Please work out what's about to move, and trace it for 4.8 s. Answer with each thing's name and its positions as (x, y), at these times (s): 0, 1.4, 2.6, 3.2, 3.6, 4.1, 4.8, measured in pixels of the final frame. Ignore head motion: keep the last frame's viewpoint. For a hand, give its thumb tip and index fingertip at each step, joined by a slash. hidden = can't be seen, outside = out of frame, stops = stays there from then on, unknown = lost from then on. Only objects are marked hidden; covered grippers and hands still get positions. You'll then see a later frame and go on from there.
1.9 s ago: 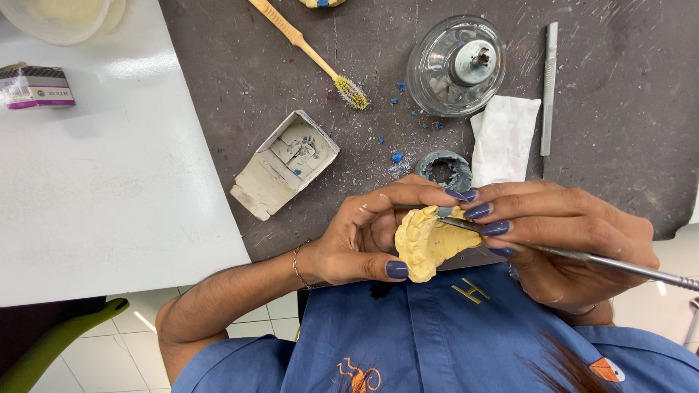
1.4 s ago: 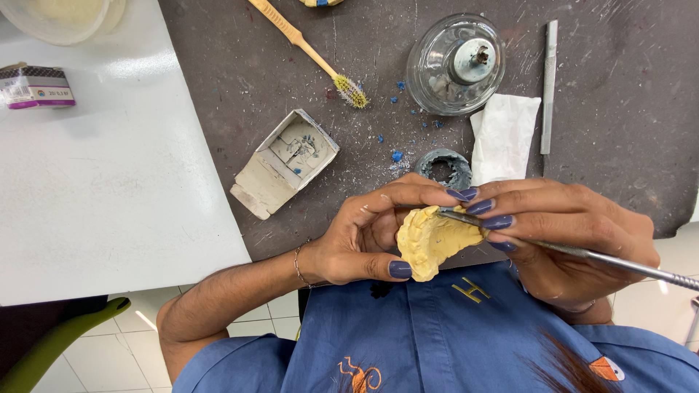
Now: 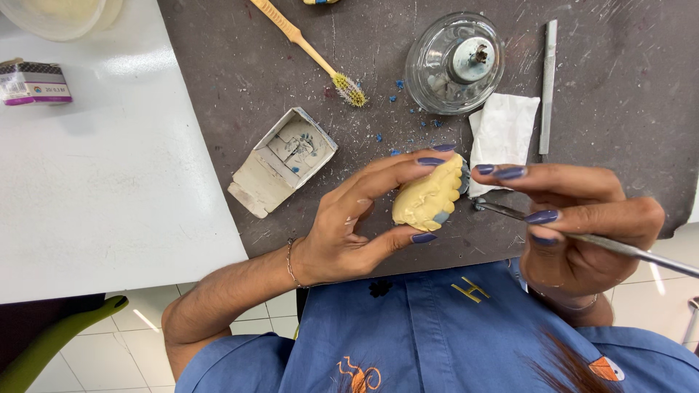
yellow dental cast with gray-blue wax tooth: (429, 196) (428, 210) (383, 191) (408, 216) (421, 218) (430, 224) (423, 222)
double-ended metal wax carver: (606, 243) (590, 256) (551, 283) (557, 267) (576, 273) (584, 292) (580, 260)
left hand: (422, 238)/(427, 168) (421, 252)/(433, 188) (413, 227)/(366, 169) (435, 256)/(431, 187) (421, 254)/(427, 196) (418, 260)/(434, 202) (414, 258)/(429, 191)
right hand: (543, 216)/(566, 207) (502, 233)/(521, 224) (476, 223)/(501, 212) (483, 219)/(505, 206) (512, 233)/(533, 225) (515, 251)/(539, 240) (538, 232)/(560, 226)

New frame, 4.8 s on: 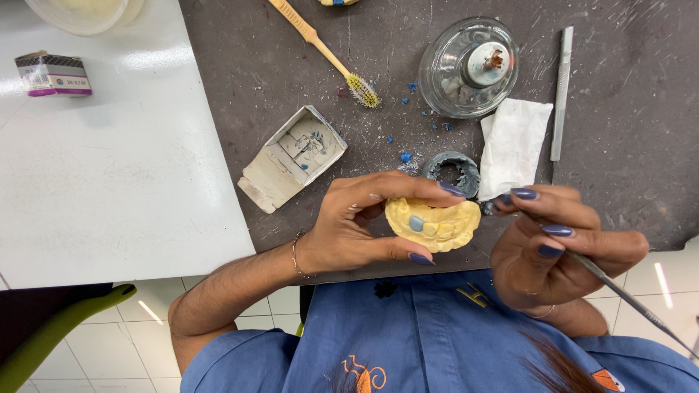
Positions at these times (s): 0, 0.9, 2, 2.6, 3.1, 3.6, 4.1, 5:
yellow dental cast with gray-blue wax tooth: (433, 224) (429, 203) (424, 172) (398, 187) (398, 223) (394, 227) (397, 227) (401, 214)
double-ended metal wax carver: (590, 267) (570, 267) (585, 216) (582, 228) (548, 253) (541, 267) (542, 266) (549, 245)
left hand: (422, 259)/(440, 193) (439, 235)/(437, 190) (425, 205)/(422, 158) (374, 170)/(422, 151) (388, 192)/(420, 193) (387, 195)/(419, 197) (389, 195)/(421, 199) (394, 159)/(442, 179)
right hand: (547, 238)/(570, 233) (472, 240)/(494, 230) (512, 191)/(533, 185) (497, 199)/(523, 194) (459, 251)/(476, 239) (450, 257)/(469, 251) (456, 262)/(470, 253) (469, 230)/(487, 221)

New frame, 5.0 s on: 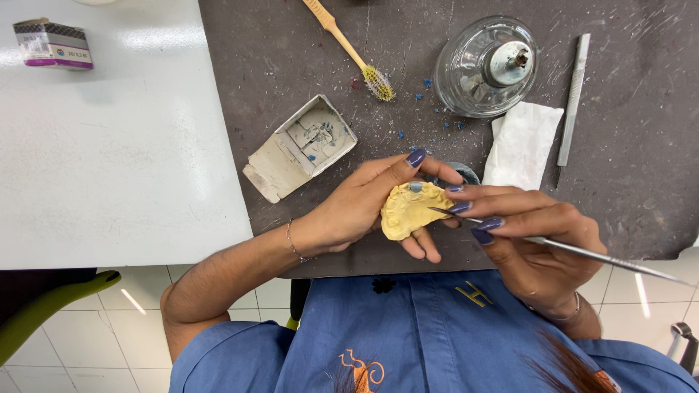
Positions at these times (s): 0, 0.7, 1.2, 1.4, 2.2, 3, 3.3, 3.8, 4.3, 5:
yellow dental cast with gray-blue wax tooth: (412, 210) (411, 212) (412, 210) (413, 209) (437, 199) (455, 200) (454, 200) (454, 203) (458, 205) (463, 189)
double-ended metal wax carver: (562, 247) (533, 273) (540, 266) (552, 259) (595, 111) (595, 111) (595, 111) (569, 128) outside outside
gray-handled scalpel: (572, 106) (572, 106) (572, 106) (572, 106) (572, 106) (594, 97) outside (583, 110) stops
left hand: (409, 154)/(454, 177) (410, 159)/(451, 169) (409, 157)/(451, 167) (410, 155)/(454, 168) (435, 176)/(476, 169) (450, 242)/(482, 171) (453, 237)/(476, 173) (451, 234)/(472, 176) (450, 239)/(475, 198) (448, 226)/(474, 174)
right hand: (482, 229)/(501, 220) (449, 224)/(465, 222) (453, 221)/(471, 216) (460, 219)/(478, 212) (588, 135)/(641, 95) (593, 145)/(604, 138) (644, 137)/outside (562, 157)/(587, 143) outside (669, 144)/(681, 129)

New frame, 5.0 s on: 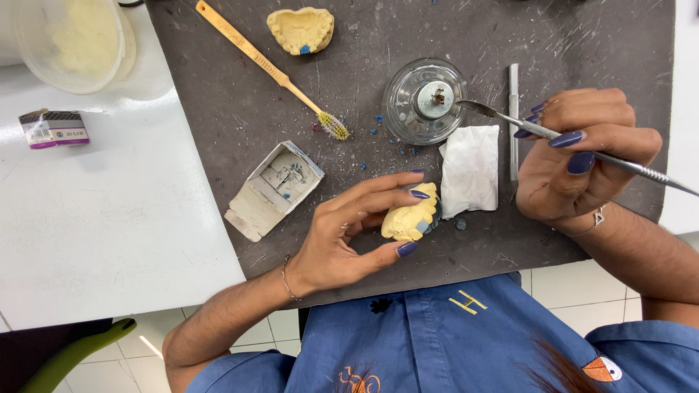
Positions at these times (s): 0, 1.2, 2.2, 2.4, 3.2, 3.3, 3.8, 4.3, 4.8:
yellow dental cast with gray-blue wax tooth: (410, 214) (369, 201) (370, 205) (372, 202) (407, 249) (424, 284) (401, 239) (391, 228) (391, 230)
double-ended metal wax carver: (598, 155) (572, 141) (574, 146) (574, 144) (572, 143) (573, 144) (589, 128) (589, 136) (551, 167)
left hand: (402, 248)/(415, 200) (391, 217)/(362, 185) (392, 225)/(361, 187) (388, 226)/(370, 167) (412, 291)/(424, 230) (418, 316)/(441, 259) (405, 276)/(419, 214) (406, 261)/(405, 197) (407, 267)/(407, 203)
right hand: (574, 157)/(584, 142) (544, 139)/(553, 123) (543, 133)/(541, 123) (542, 132)/(540, 124) (543, 130)/(539, 123) (539, 133)/(538, 125) (571, 134)/(563, 119) (563, 148)/(557, 143) (484, 188)/(513, 186)

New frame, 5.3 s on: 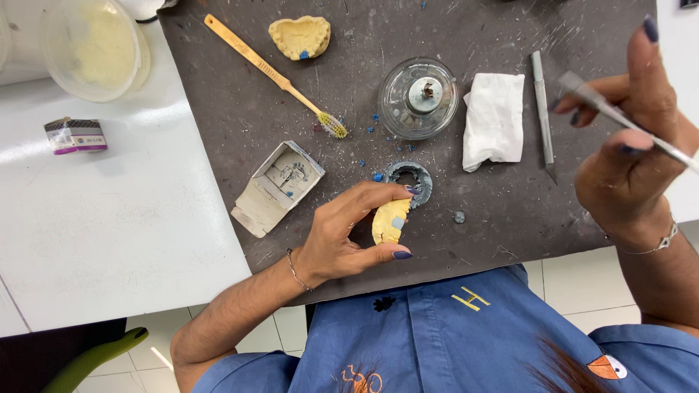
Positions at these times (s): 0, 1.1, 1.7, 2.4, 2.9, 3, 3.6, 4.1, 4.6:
yellow dental cast with gray-blue wax tooth: (391, 221) (396, 212) (394, 206) (398, 201) (402, 205) (401, 207) (402, 201) (407, 198) (405, 206)
double-ended metal wax carver: (655, 142) (550, 114) (507, 117) (502, 117) (507, 117) (512, 114) (566, 36) (573, 50) (566, 59)
left hand: (406, 253)/(402, 195) (401, 239)/(408, 186) (402, 234)/(405, 182) (406, 228)/(411, 177) (407, 228)/(413, 179) (407, 232)/(413, 182) (402, 233)/(408, 179) (410, 228)/(406, 167) (410, 233)/(407, 175)
right hand: (576, 133)/(572, 94) (518, 119)/(530, 99) (492, 132)/(505, 112) (482, 131)/(497, 116) (494, 126)/(500, 111) (503, 119)/(496, 110) (526, 63)/(564, 18) (539, 69)/(563, 49) (537, 73)/(556, 58)

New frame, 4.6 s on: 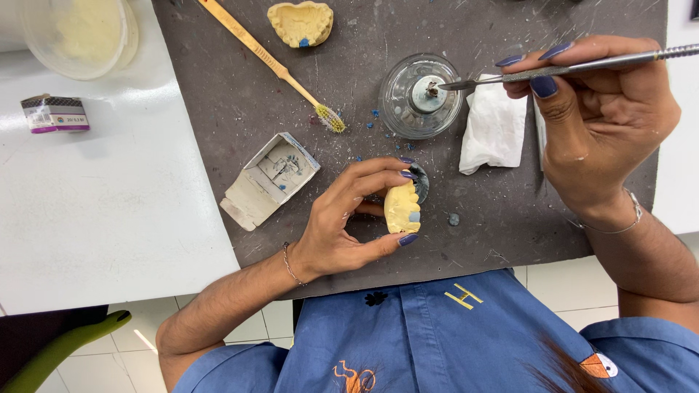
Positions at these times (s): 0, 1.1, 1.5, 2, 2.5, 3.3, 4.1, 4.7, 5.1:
yellow dental cast with gray-blue wax tooth: (402, 209) (394, 221) (398, 226) (401, 229) stops
double-ended metal wax carver: (579, 67) (540, 188) (548, 217) (548, 225) (551, 228) (546, 221) (545, 218) (549, 220) (550, 225)
left hand: (405, 236)/(406, 177) (406, 255)/(400, 185) (409, 260)/(408, 192) (412, 262)/(414, 199) (411, 261)/(414, 197) (411, 264)/(413, 198) stops
right hand: (547, 79)/(568, 65) (506, 208)/(509, 188) (501, 222)/(508, 214) (502, 242)/(511, 220) (503, 245)/(513, 225) (508, 238)/(517, 219) (507, 236)/(514, 216) (509, 237)/(514, 221) (507, 243)/(515, 225)

